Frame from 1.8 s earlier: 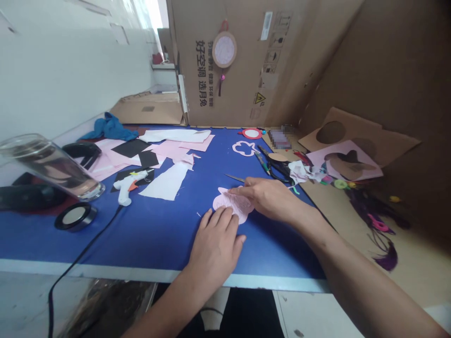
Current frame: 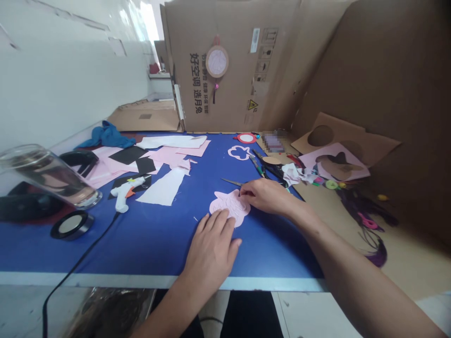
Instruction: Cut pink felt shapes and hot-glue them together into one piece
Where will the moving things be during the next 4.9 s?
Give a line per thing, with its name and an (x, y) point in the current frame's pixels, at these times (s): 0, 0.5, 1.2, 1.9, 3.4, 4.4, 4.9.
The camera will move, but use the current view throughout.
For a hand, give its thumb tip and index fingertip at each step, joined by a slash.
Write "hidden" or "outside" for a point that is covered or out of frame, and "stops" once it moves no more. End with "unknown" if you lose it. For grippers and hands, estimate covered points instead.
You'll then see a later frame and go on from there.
left hand: (234, 237)/(236, 222) (233, 237)/(236, 219) (225, 232)/(230, 216) (206, 168)/(208, 174) (209, 169)/(211, 175) (211, 171)/(210, 178) (216, 181)/(220, 182)
right hand: (245, 196)/(243, 200) (244, 196)/(242, 200) (248, 185)/(247, 188) (248, 181)/(252, 186) (249, 178)/(250, 182) (250, 176)/(250, 181) (250, 180)/(250, 181)

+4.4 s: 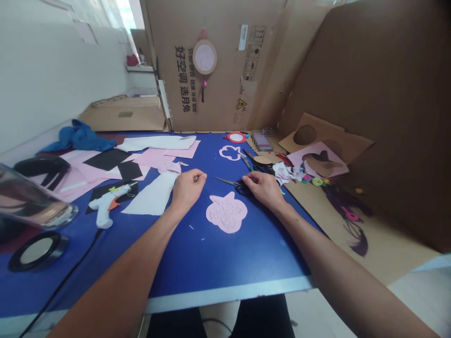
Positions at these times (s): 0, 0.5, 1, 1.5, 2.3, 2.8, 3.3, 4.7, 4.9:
pink felt flower-shaped outline ring: (230, 153) (230, 153) (230, 153) (230, 153) (230, 153) (229, 155) (230, 155) (214, 185) (219, 197)
left hand: (204, 175)/(204, 182) (210, 186)/(214, 186) (206, 185)/(210, 187) (205, 186)/(209, 188) (206, 185)/(210, 187) (206, 186)/(211, 189) (206, 186)/(211, 189) (207, 179)/(205, 177) (215, 187)/(214, 185)
right hand: (243, 177)/(244, 183) (244, 181)/(243, 183) (242, 184)/(243, 186) (243, 182)/(243, 184) (221, 153)/(223, 148) (224, 152)/(217, 153) (223, 152)/(220, 149) (223, 170)/(223, 163) (224, 175)/(223, 170)

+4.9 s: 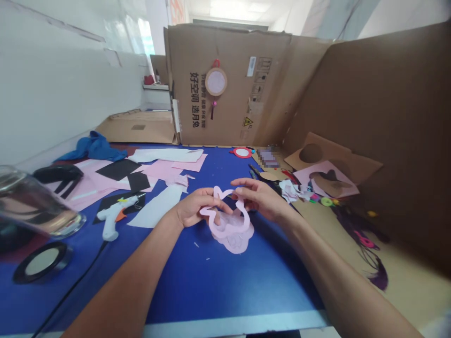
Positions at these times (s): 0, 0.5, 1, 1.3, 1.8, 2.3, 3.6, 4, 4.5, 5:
pink felt flower-shaped outline ring: (228, 213) (225, 214) (228, 216) (229, 216) (233, 211) (234, 219) (235, 225) stops
left hand: (224, 203)/(223, 201) (223, 200)/(221, 201) (224, 203)/(223, 202) (226, 205)/(223, 204) (226, 206)/(223, 205) (226, 216)/(223, 210) (222, 216)/(222, 211) (219, 214)/(222, 210) (218, 212)/(223, 207) (221, 213)/(224, 206)
right hand: (233, 191)/(232, 185) (230, 195)/(228, 194) (232, 196)/(229, 198) (232, 199)/(233, 202) (234, 203)/(244, 204) (235, 216)/(246, 216) (239, 223)/(250, 223) (244, 219)/(252, 223) (242, 213)/(251, 220) (246, 217)/(256, 222)

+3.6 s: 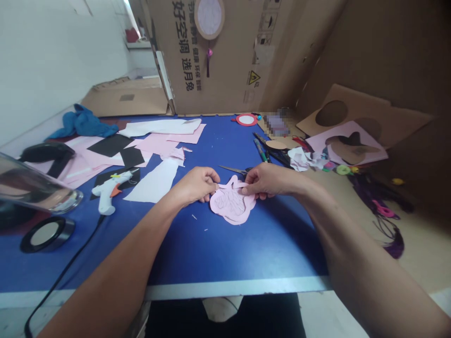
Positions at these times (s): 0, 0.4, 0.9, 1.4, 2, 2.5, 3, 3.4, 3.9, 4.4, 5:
left hand: (218, 189)/(219, 184) (216, 187)/(219, 183) (215, 185)/(220, 180) (218, 186)/(221, 179) (218, 187)/(222, 181) (216, 186)/(221, 179) (212, 182)/(217, 181) (214, 183)/(218, 182) (232, 190)/(236, 182) (245, 215)/(251, 194) (244, 216)/(253, 194)
right hand: (237, 195)/(249, 195) (242, 192)/(252, 195) (240, 185)/(250, 192) (245, 190)/(256, 194) (247, 195)/(259, 198) (249, 195)/(259, 198) (245, 193)/(259, 197) (248, 193)/(261, 197) (254, 187)/(264, 191) (250, 172)/(253, 175) (246, 171)/(244, 170)

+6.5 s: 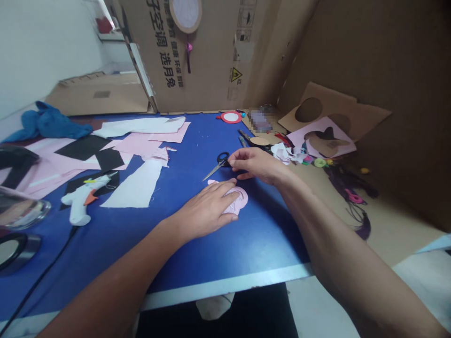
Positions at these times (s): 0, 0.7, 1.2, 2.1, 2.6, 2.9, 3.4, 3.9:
pink felt flower-shaped outline ring: (228, 198) (228, 198) (228, 198) (228, 198) (227, 185) (225, 181) (219, 181) (213, 175)
solid pink felt flower shape: (229, 200) (229, 200) (229, 200) (229, 200) (224, 186) (220, 183) (212, 184) (207, 177)
pink butterfly cutout with drawn veins: (232, 204) (232, 204) (232, 204) (232, 204) (225, 188) (220, 188) (200, 201) (190, 207)
left hand: (235, 215)/(243, 196) (234, 213)/(242, 194) (234, 211)/(241, 193) (235, 208)/(241, 193) (212, 171)/(209, 162) (214, 172)/(207, 159) (213, 170)/(212, 166) (207, 164)/(203, 167)
right hand: (231, 167)/(230, 164) (232, 174)/(233, 174) (231, 175)/(231, 175) (235, 187)/(229, 179) (239, 174)/(237, 161) (232, 172)/(236, 157) (231, 168)/(236, 152) (223, 163)/(223, 153)

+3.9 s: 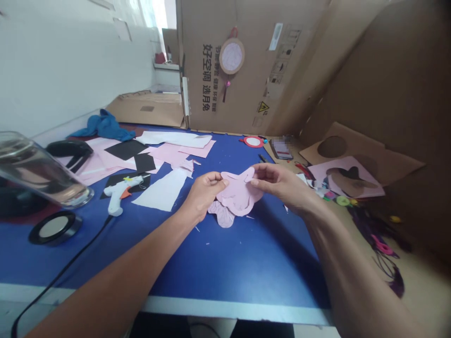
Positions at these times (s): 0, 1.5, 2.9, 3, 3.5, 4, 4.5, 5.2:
right hand: (248, 183)/(248, 174) (242, 182)/(248, 187) (243, 179)/(247, 185) (243, 179)/(247, 184) (246, 173)/(248, 182) (242, 183)/(251, 189) stops

